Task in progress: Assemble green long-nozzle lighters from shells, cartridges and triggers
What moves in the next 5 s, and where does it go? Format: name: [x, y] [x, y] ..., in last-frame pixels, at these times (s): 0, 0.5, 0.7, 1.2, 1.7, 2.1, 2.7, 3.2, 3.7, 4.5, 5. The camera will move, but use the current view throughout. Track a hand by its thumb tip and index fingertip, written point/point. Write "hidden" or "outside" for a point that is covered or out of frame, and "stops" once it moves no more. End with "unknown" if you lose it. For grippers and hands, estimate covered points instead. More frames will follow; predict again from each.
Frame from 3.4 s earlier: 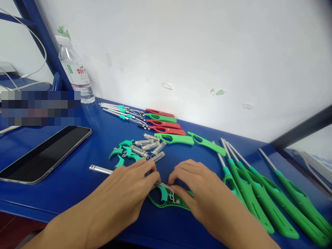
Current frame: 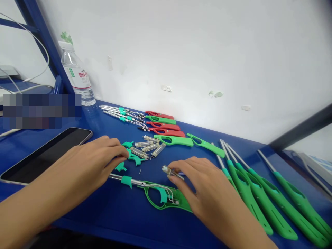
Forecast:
clear gas cartridge: [173, 174] [172, 175] [172, 175] [172, 176] [171, 177] [171, 177] [171, 177] [171, 177] [172, 177] [172, 179] [171, 183]
tiny metal pin: [140, 172] [140, 172] [140, 172] [140, 172] hidden hidden hidden hidden hidden [159, 174] hidden
teal plastic trigger: [136, 159] [136, 159] [136, 159] [136, 159] [142, 165] [144, 165] stops
right hand: [172, 175]/[167, 173] [171, 178]/[166, 174] [170, 177]/[165, 173] [170, 178]/[165, 175] [169, 178]/[165, 176] [170, 179]/[165, 177] [170, 179]/[164, 178] [170, 179]/[165, 178] [171, 179]/[165, 178] [170, 181]/[165, 178] [180, 180]/[163, 183]

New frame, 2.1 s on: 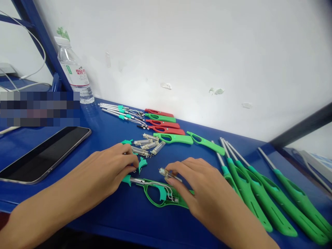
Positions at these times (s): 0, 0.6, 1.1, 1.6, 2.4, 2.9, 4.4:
left hand: [128, 163]/[134, 172] [129, 165]/[132, 174] [133, 165]/[134, 174] [134, 161]/[134, 168] [155, 167]/[161, 175] [156, 170]/[151, 188] [152, 165]/[155, 177]
right hand: [169, 177]/[164, 175] [169, 177]/[163, 176] [169, 178]/[164, 176] [170, 177]/[164, 176] [168, 179]/[164, 177] [178, 178]/[162, 181] [178, 175]/[164, 172]

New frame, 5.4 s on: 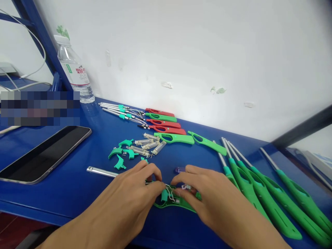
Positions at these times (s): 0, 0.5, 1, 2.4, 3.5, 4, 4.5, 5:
left hand: [149, 185]/[166, 196] [149, 185]/[165, 195] [154, 184]/[164, 194] [162, 188]/[169, 195] [157, 190]/[166, 199] [156, 187]/[167, 196] stops
right hand: [178, 186]/[172, 193] [179, 185]/[174, 193] [177, 180]/[174, 184] [177, 179]/[176, 186] [176, 193]/[173, 202] [178, 188]/[170, 200] [177, 188]/[173, 202] [177, 187]/[175, 198]

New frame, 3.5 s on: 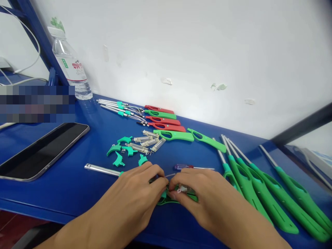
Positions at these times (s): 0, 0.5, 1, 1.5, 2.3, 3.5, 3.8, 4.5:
clear gas cartridge: [186, 191] [186, 190] [186, 189] [187, 186] [185, 178] [186, 180] stops
right hand: [175, 190]/[172, 199] [177, 186]/[170, 197] [177, 185]/[172, 199] [176, 185]/[174, 196] [180, 176]/[166, 168] [177, 178]/[170, 178] [178, 177]/[167, 171] [177, 176]/[169, 175]

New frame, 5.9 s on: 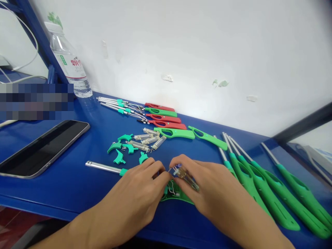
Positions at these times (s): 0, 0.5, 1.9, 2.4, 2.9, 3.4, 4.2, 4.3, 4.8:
left hand: [159, 181]/[168, 189] [157, 181]/[168, 187] [158, 179]/[166, 188] [157, 179]/[167, 187] [160, 179]/[168, 188] [161, 178]/[173, 184] [160, 180]/[169, 186] [160, 180]/[169, 185] [160, 179]/[171, 183]
right hand: [175, 176]/[174, 176] [178, 175]/[173, 173] [178, 177]/[174, 179] [179, 179]/[175, 179] [181, 182]/[175, 177] stops

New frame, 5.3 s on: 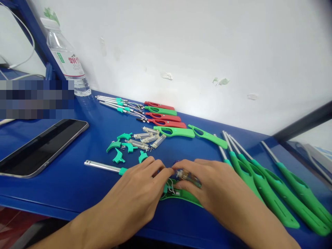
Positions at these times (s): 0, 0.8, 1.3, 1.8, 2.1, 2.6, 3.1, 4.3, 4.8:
right hand: [180, 181]/[173, 173] [177, 175]/[172, 177] [177, 175]/[177, 182] [179, 181]/[175, 177] [179, 180]/[175, 175] [178, 178]/[174, 176] [177, 179]/[175, 179] [177, 174]/[175, 180] [178, 175]/[176, 181]

